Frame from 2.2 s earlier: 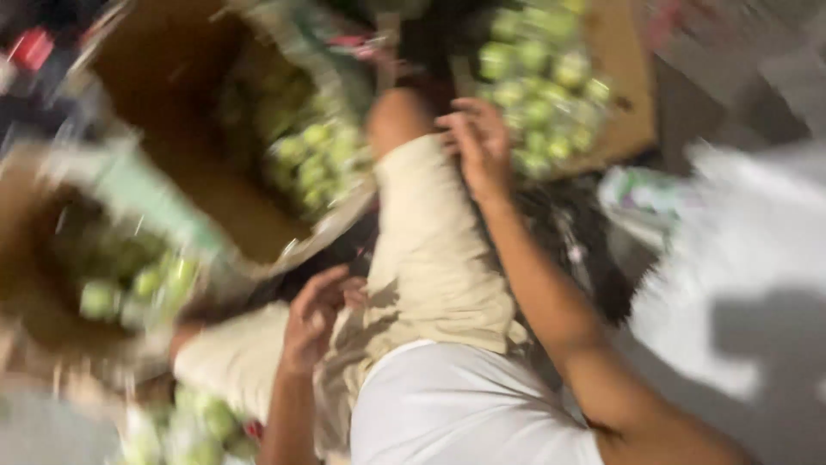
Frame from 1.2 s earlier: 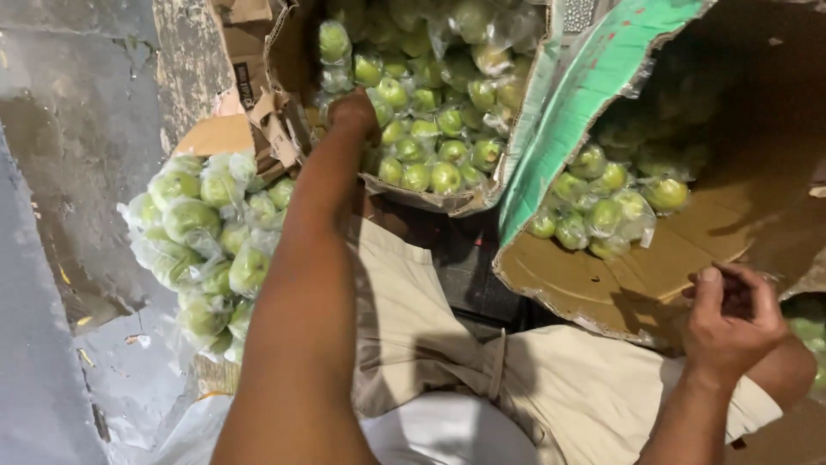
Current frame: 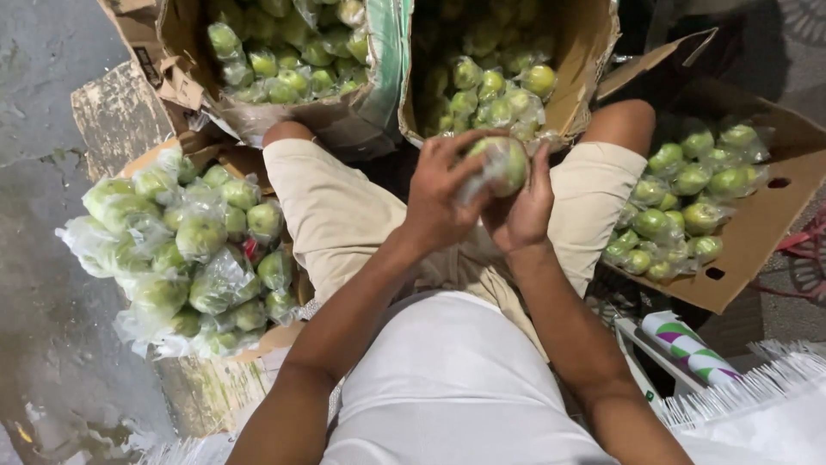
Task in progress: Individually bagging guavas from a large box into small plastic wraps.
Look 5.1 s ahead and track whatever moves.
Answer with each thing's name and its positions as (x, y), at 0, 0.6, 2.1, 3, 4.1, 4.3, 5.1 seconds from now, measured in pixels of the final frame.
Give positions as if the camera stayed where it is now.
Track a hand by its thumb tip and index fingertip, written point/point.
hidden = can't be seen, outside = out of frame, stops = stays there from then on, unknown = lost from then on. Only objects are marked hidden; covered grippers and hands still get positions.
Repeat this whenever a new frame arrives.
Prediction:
green guava in plastic wrap: (497, 167) (473, 153) (617, 211) hidden hidden hidden hidden
green guava in plastic wrap: hidden hidden hidden hidden (353, 91) (425, 138) (486, 193)
left hand: (503, 180)/(493, 160) (451, 128)/(460, 160) (565, 235)/(577, 202) (296, 70)/(303, 66) (382, 131)/(337, 58) (439, 169)/(403, 117) (488, 226)/(457, 175)
right hand: (548, 149)/(500, 141) (474, 173)/(494, 129) (673, 201)/(640, 187) (536, 104)/(540, 81) (462, 122)/(470, 78) (455, 119)/(431, 90) (541, 185)/(488, 145)

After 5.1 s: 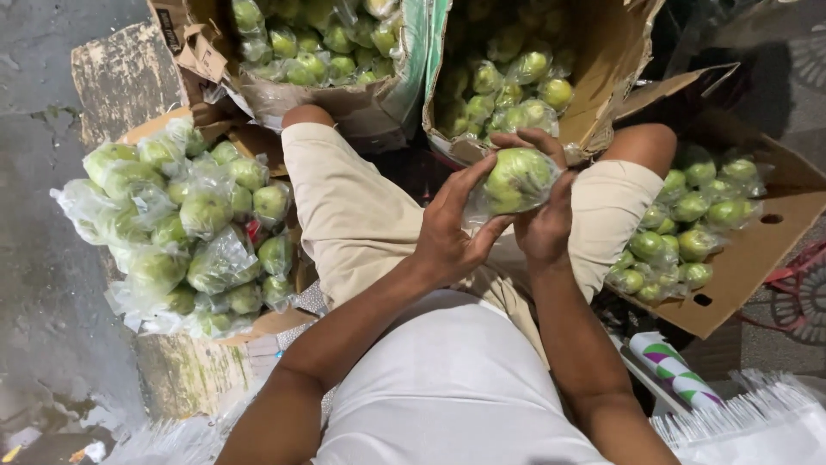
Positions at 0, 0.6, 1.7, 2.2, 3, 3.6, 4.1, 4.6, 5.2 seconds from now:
green guava in plastic wrap: (519, 180) (649, 236) hidden hidden hidden hidden hidden hidden hidden
green guava in plastic wrap: hidden hidden hidden outside (382, 31) (522, 186) (503, 197) (526, 203) (528, 211)
left hand: (516, 213)/(493, 158) (612, 272)/(650, 227) (400, 101)/(398, 95) outside (395, 69)/(352, 13) (517, 200)/(506, 147) (518, 233)/(504, 161) (531, 228)/(521, 169) (496, 203)/(502, 190)
right hand: (577, 175)/(524, 133) (696, 238)/(654, 203) (605, 112)/(606, 109) (589, 100)/(591, 102) (530, 118)/(536, 100) (573, 192)/(534, 145) (543, 192)/(545, 178) (553, 206)/(555, 146) (580, 190)/(536, 161)

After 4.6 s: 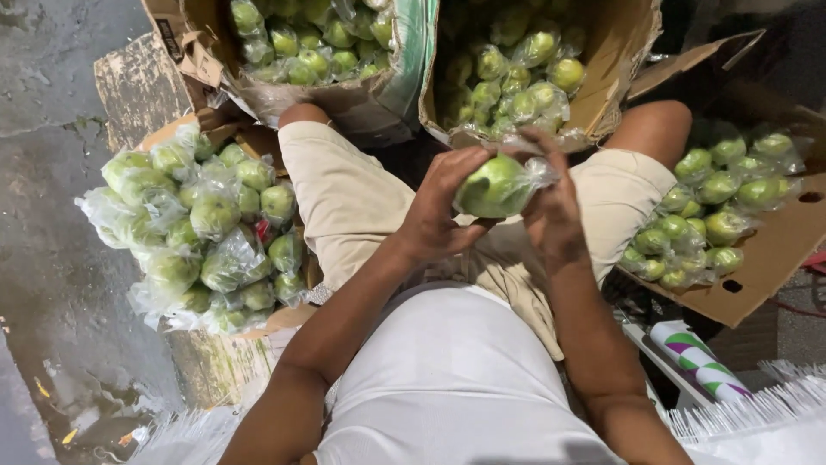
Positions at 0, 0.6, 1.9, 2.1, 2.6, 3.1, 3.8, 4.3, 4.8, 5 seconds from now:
green guava in plastic wrap: (494, 187) (501, 195) (507, 93) (500, 99) hidden hidden hidden hidden hidden hidden
light green guava in plastic wrap: (245, 15) (245, 15) (245, 15) (245, 15) (256, 46) (264, 66) (404, 88) (475, 151) (451, 147) (452, 153)
left hand: (503, 213)/(483, 152) (468, 189)/(472, 175) (426, 167)/(426, 161) (422, 160)/(422, 153) (247, 16)/(250, 27) (281, 74)/(246, 59) (380, 122)/(399, 54) (462, 145)/(470, 122) (420, 128)/(445, 132) (431, 129)/(440, 129)
right hand: (523, 189)/(527, 126) (553, 172)/(512, 144) (491, 102)/(513, 85) (506, 79)/(518, 76) (494, 86)/(502, 72) (493, 83)/(503, 72) (443, 149)/(460, 50) (453, 192)/(502, 125) (490, 160)/(494, 155) (497, 158)/(497, 156)

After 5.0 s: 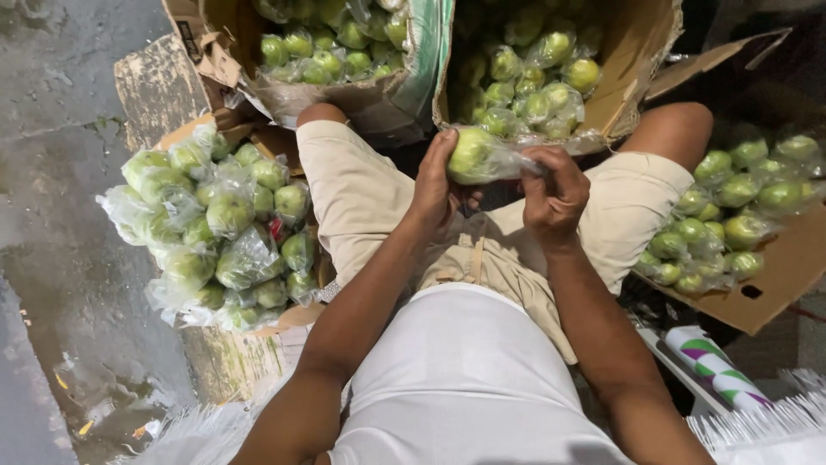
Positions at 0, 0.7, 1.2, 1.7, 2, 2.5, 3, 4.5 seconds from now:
light green guava in plastic wrap: (475, 156) (507, 157) (508, 162) (516, 160) (617, 81) (587, 49) hidden hidden
left hand: (452, 131)/(461, 131) (517, 181)/(489, 137) (493, 145)/(490, 136) (498, 195)/(499, 174) (419, 151)/(421, 133) (425, 163)/(430, 141) (356, 39)/(356, 39) (402, 91)/(422, 85)
right hand: (522, 162)/(522, 161) (516, 178)/(515, 128) (530, 162)/(508, 132) (503, 170)/(513, 137) (661, 59)/(625, 54) (578, 68)/(611, 19) (533, 107)/(538, 84) (415, 146)/(423, 76)

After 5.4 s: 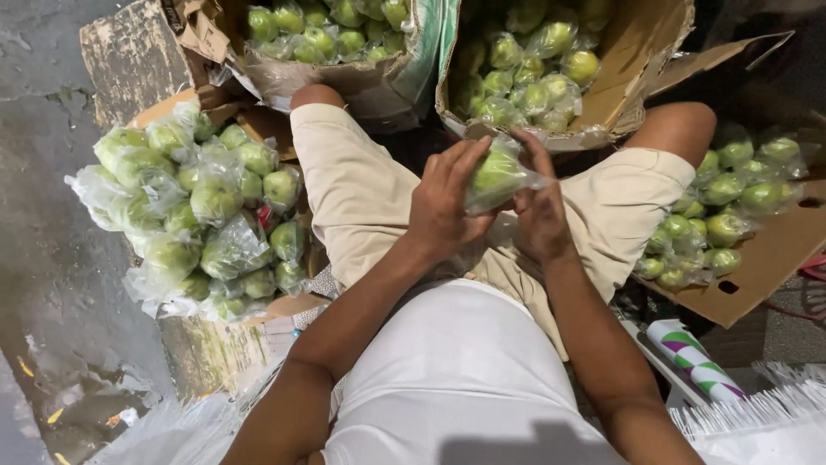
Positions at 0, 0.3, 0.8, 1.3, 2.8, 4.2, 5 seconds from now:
green guava in plastic wrap: (496, 174) (517, 177) (529, 171) (579, 77) hidden hidden hidden
yellowish guava in plastic wrap: outside outside outside outside (381, 15) (494, 171) (486, 191)
left hand: (498, 200)/(486, 142) (514, 229)/(491, 162) (511, 213)/(495, 153) (474, 177)/(472, 146) (392, 11)/(382, 23) (502, 197)/(498, 139) (500, 226)/(500, 167)
right hand: (548, 194)/(514, 120) (545, 165)/(518, 139) (579, 165)/(522, 150) (556, 61)/(572, 59) (498, 70)/(512, 46) (557, 168)/(494, 152) (505, 202)/(533, 196)

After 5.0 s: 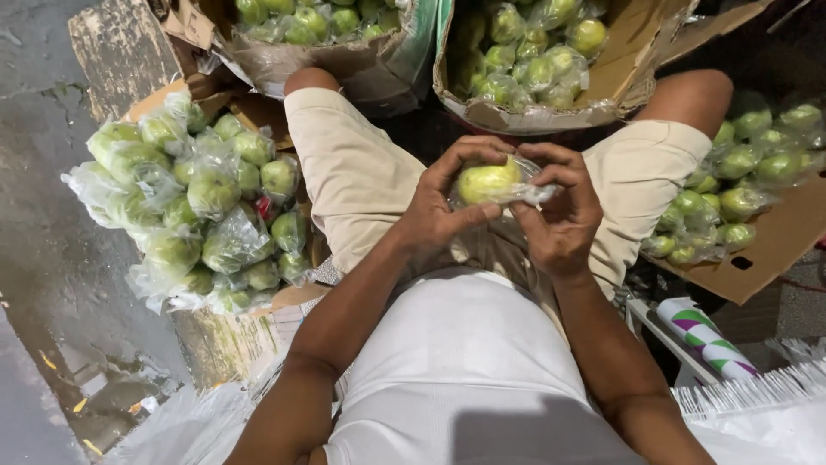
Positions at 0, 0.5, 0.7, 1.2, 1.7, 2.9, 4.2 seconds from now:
yellowish guava in plastic wrap: (489, 182) (470, 175) (475, 176) (453, 175) (467, 167) (667, 208) hidden
left hand: (503, 219)/(503, 158) (493, 196)/(486, 141) (499, 206)/(490, 140) (473, 191)/(464, 141) (485, 185)/(475, 127) (505, 239)/(527, 190) outside
right hand: (508, 193)/(536, 187) (481, 200)/(480, 206) (490, 195)/(509, 194) (446, 221)/(462, 150) (459, 216)/(486, 141) (695, 202)/(690, 187) (593, 37)/(597, 27)

